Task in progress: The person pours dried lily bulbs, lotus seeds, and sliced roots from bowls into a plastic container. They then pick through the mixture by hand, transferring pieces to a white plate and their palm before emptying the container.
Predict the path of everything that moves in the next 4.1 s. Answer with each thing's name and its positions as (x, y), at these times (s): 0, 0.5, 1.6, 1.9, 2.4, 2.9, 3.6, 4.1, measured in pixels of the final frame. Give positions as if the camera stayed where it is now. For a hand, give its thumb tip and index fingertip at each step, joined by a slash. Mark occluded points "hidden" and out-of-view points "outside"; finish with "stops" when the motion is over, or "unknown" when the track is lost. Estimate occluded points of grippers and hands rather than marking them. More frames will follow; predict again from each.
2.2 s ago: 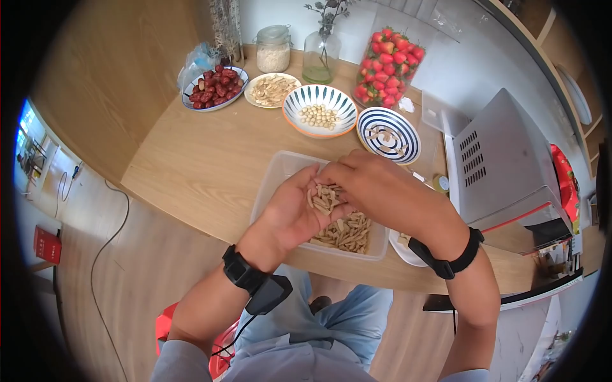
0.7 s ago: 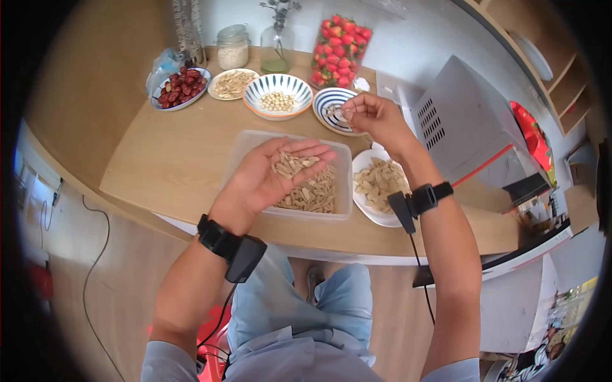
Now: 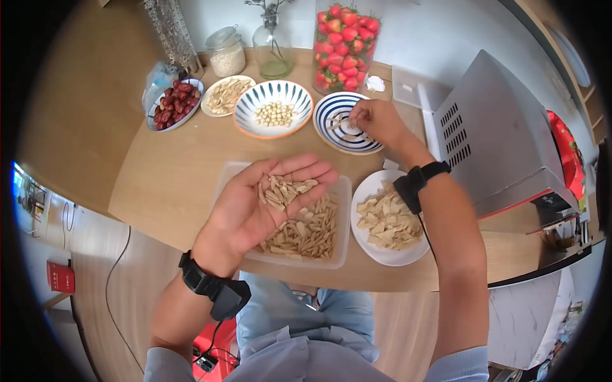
handful of dried root slices: (285, 190) (302, 159) (292, 148) (292, 146) (295, 144) (291, 141) (283, 157) (303, 152)
left hand: (277, 159)/(316, 161) (292, 122)/(333, 132) (282, 114)/(315, 122) (280, 109)/(318, 122) (283, 108)/(323, 123) (275, 99)/(326, 115) (283, 125)/(310, 131) (285, 125)/(316, 129)
right hand: (356, 121)/(353, 117) (359, 115)/(349, 103) (322, 145)/(319, 122) (320, 138)/(319, 116) (330, 130)/(326, 115) (318, 132)/(307, 101) (296, 150)/(288, 135) (318, 131)/(312, 117)

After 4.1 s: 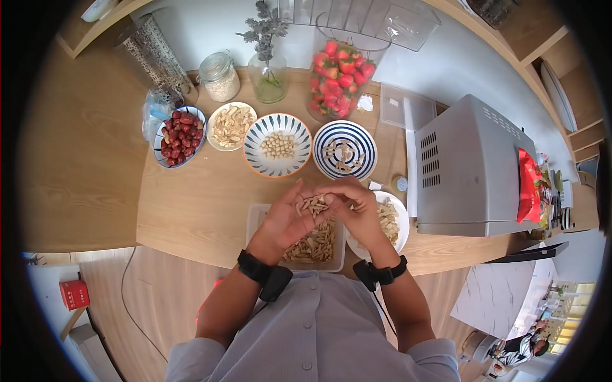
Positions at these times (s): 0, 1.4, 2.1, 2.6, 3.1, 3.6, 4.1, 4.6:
handful of dried root slices: (313, 204) (310, 202) (305, 203) (316, 205) (318, 206) (315, 214) (317, 216) (319, 224)
left hand: (297, 181)/(321, 186) (295, 175)/(327, 182) (282, 171)/(325, 181) (292, 172)/(333, 184) (295, 174)/(338, 185) (299, 182)/(337, 193) (304, 186)/(338, 197) (306, 194)/(336, 204)
right hand: (325, 200)/(321, 190) (335, 181)/(333, 173) (323, 214)/(317, 204) (337, 208)/(336, 199) (370, 224)/(372, 216) (334, 222)/(334, 215) (381, 232)/(379, 225) (340, 228)/(334, 213)

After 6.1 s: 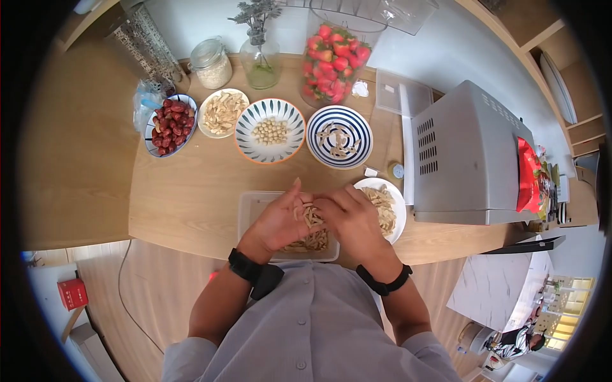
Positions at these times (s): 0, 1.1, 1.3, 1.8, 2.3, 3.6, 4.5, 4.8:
handful of dried root slices: (312, 216) (314, 211) (310, 209) (311, 200) (316, 190) (320, 168) (333, 150) (338, 148)
left hand: (295, 179)/(329, 195) (298, 175)/(336, 187) (292, 174)/(334, 186) (295, 167)/(332, 180) (299, 162)/(328, 174) (300, 136)/(339, 149) (316, 124)/(337, 133) (319, 122)/(336, 129)
right hand: (324, 221)/(321, 204) (330, 221)/(329, 204) (319, 222)/(317, 201) (326, 203)/(320, 193) (334, 188)/(325, 176) (325, 174)/(325, 156) (347, 143)/(347, 135) (350, 143)/(347, 133)

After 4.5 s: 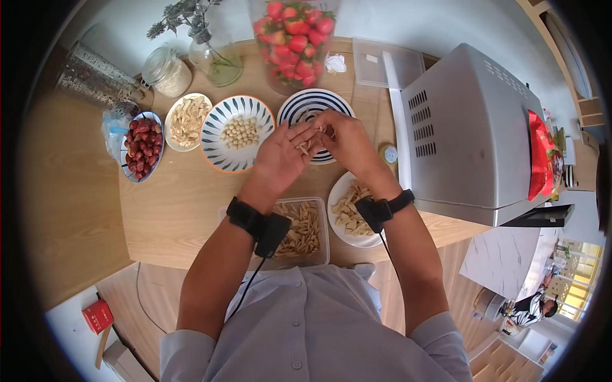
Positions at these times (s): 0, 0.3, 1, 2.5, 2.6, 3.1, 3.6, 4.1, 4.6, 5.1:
left hand: (283, 119)/(310, 124) (287, 115)/(309, 120) (222, 144)/(267, 135) (264, 210)/(289, 213) (264, 210)/(289, 213) (266, 210)/(288, 211) (271, 220)/(285, 215) (267, 216)/(284, 216) stops
right hand: (323, 136)/(321, 126) (328, 133)/(322, 122) (315, 223)/(303, 213) (280, 248)/(268, 238) (282, 247)/(269, 236) (292, 238)/(273, 226) (289, 236)/(277, 226) (289, 237)/(271, 226) (297, 238)/(270, 226) (299, 234)/(273, 226)

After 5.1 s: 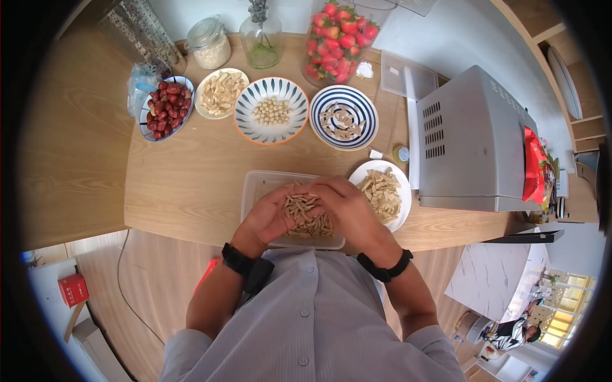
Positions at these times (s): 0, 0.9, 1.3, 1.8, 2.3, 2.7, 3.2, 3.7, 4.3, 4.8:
handful of dried root slices: (300, 206) (297, 207) (300, 208) (303, 203) (298, 205) (292, 203) (291, 204) (299, 200) (293, 193) hidden
left hand: (291, 185)/(310, 188) (287, 181)/(315, 187) (289, 182)/(317, 189) (288, 176)/(320, 185) (289, 183)/(311, 186) (288, 180)/(307, 182) (296, 181)/(314, 184) (299, 174)/(327, 182) (282, 164)/(320, 171) (277, 161)/(310, 167)
right hand: (326, 204)/(306, 188) (315, 210)/(311, 201) (325, 209)/(319, 201) (330, 215)/(331, 191) (311, 217)/(298, 190) (302, 209)/(297, 193) (308, 207)/(300, 199) (340, 157)/(339, 152) (354, 118)/(350, 110) (290, 209)/(283, 186)

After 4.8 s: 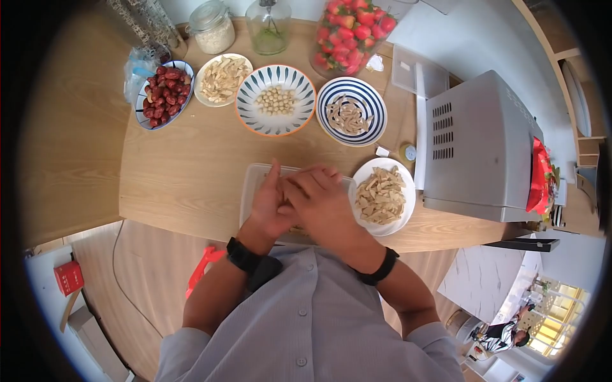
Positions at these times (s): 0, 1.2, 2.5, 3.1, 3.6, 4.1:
handful of dried root slices: hidden (308, 200) (294, 194) hidden hidden hidden
left hand: (281, 156)/(316, 163) (289, 165)/(326, 180) (279, 160)/(322, 175) (282, 161)/(324, 175) (279, 161)/(325, 176) (234, 158)/(270, 156)
right hand: (293, 207)/(287, 184) (326, 166)/(326, 160) (317, 206)/(309, 194) (312, 205)/(305, 191) (362, 117)/(359, 111) (303, 224)/(286, 215)

